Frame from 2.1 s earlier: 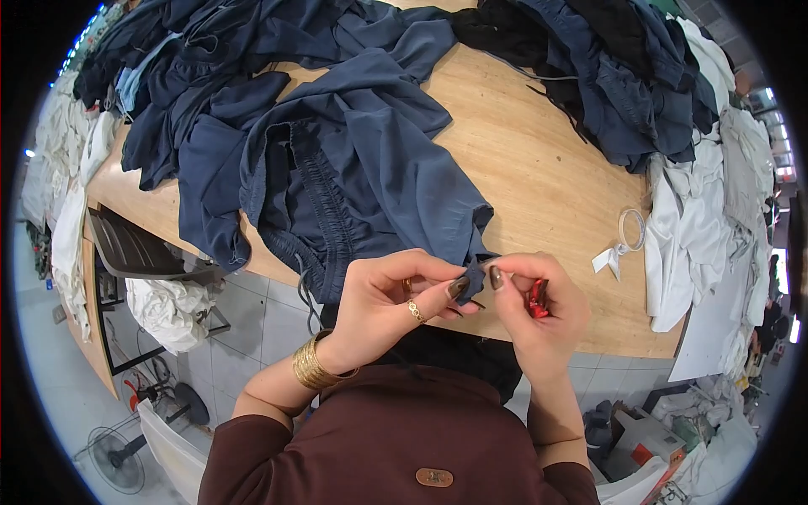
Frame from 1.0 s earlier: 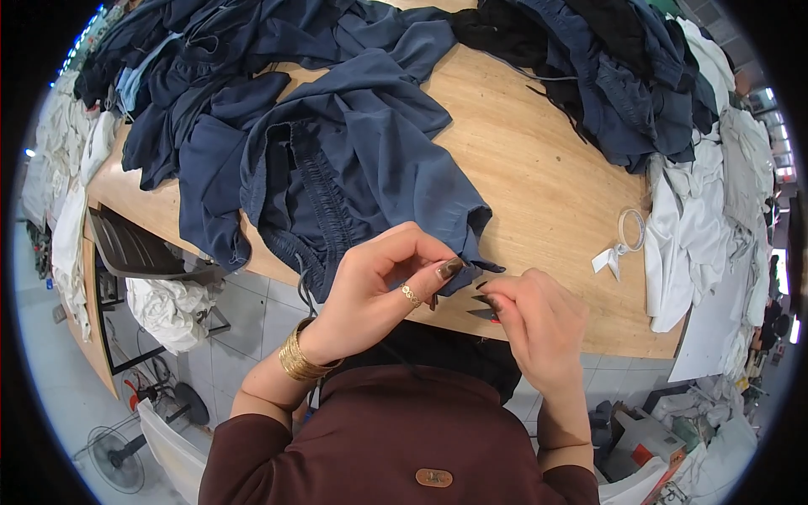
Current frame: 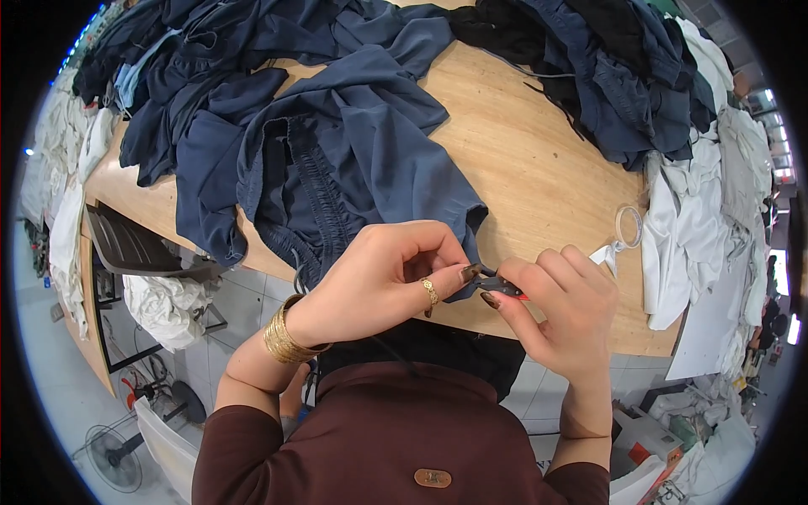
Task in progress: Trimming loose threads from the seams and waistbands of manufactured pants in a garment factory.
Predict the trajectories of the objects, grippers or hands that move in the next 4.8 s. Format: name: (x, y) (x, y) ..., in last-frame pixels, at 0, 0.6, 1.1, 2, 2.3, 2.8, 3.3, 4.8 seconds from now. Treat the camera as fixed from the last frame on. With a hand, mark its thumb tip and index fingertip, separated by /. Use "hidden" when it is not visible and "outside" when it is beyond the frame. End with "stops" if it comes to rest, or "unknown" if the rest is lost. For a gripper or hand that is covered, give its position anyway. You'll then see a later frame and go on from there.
blue drawstring pants: (363, 173) (365, 174) (366, 172) (374, 167) (377, 168) (375, 170) (380, 170) (382, 169)
red thread snips: (504, 287) (500, 289) (517, 283) (553, 284) (501, 323) (552, 282) (532, 282) (512, 282)
right hand: (498, 296)/(514, 277) (493, 300)/(509, 278) (493, 294)/(508, 265) (521, 256)/(528, 236) (476, 279)/(488, 271) (507, 264)/(514, 252) (487, 278)/(492, 262) (486, 285)/(511, 257)

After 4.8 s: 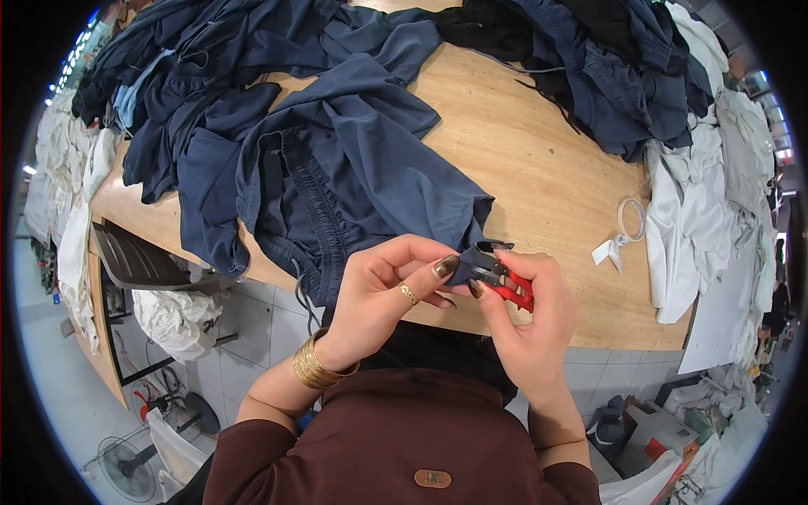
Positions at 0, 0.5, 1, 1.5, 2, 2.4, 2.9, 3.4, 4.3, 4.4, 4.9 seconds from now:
red thread snips: (504, 283) (502, 280) (502, 279) (519, 281) (483, 329) (481, 317) (525, 286) (491, 308) (528, 279) (544, 272) (507, 280)
right hand: (478, 286)/(501, 257) (482, 284)/(501, 254) (487, 284)/(502, 256) (484, 285)/(506, 252) (479, 289)/(485, 262) (478, 290)/(485, 269) (493, 281)/(494, 250) (487, 284)/(488, 260) (503, 261)/(515, 237) (500, 264)/(521, 238) (477, 275)/(499, 255)

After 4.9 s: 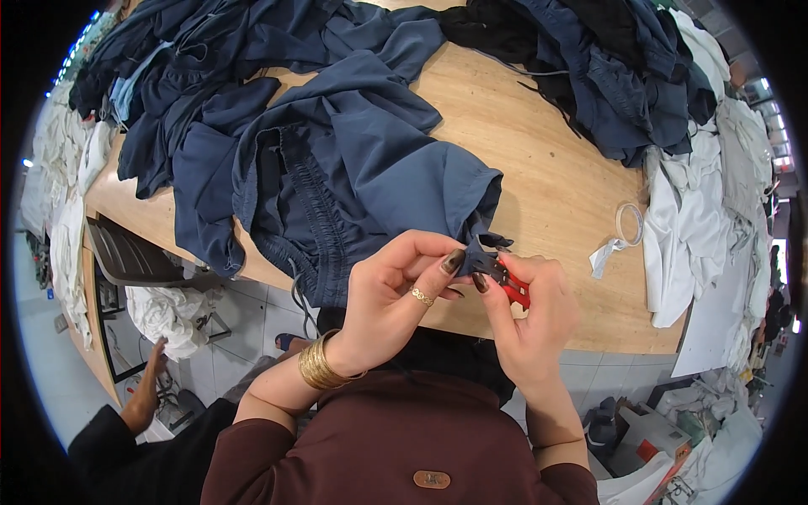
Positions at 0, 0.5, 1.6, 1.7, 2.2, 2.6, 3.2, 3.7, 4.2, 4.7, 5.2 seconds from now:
blue drawstring pants: (366, 174) (368, 175) (366, 175) (367, 174) (364, 176) (363, 178) (360, 184) (338, 200) (417, 171) (382, 185) (377, 183)
red thread snips: (511, 285) (508, 282) (509, 284) (513, 282) (519, 278) (515, 276) (501, 295) (504, 314) (675, 227) (386, 213) (373, 229)
left hand: (447, 265)/(459, 248) (449, 260)/(463, 245) (450, 265)/(463, 246) (450, 264)/(463, 246) (445, 264)/(458, 253) (442, 258)/(451, 258) (440, 249)/(447, 272) (453, 289)/(451, 267) (298, 239)/(302, 227) (268, 231)/(265, 219) (303, 195)/(287, 174)
right hand: (481, 280)/(504, 261) (478, 274)/(500, 255) (482, 270)/(500, 255) (481, 270)/(498, 255) (478, 267)/(477, 250) (477, 278)/(486, 275) (463, 296)/(472, 291) (465, 305)/(476, 310) (661, 219)/(670, 211) (365, 222)/(377, 194) (372, 234)/(369, 198)

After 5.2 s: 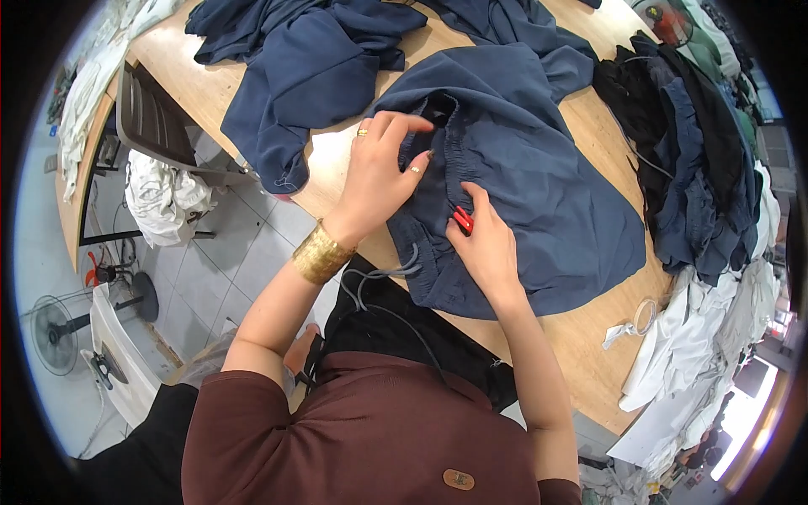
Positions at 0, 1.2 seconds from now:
red thread snips: (462, 220) (517, 270)
left hand: (422, 153)/(421, 123) (433, 244)/(427, 262)
right hand: (458, 223)/(473, 188) (494, 247)/(491, 251)

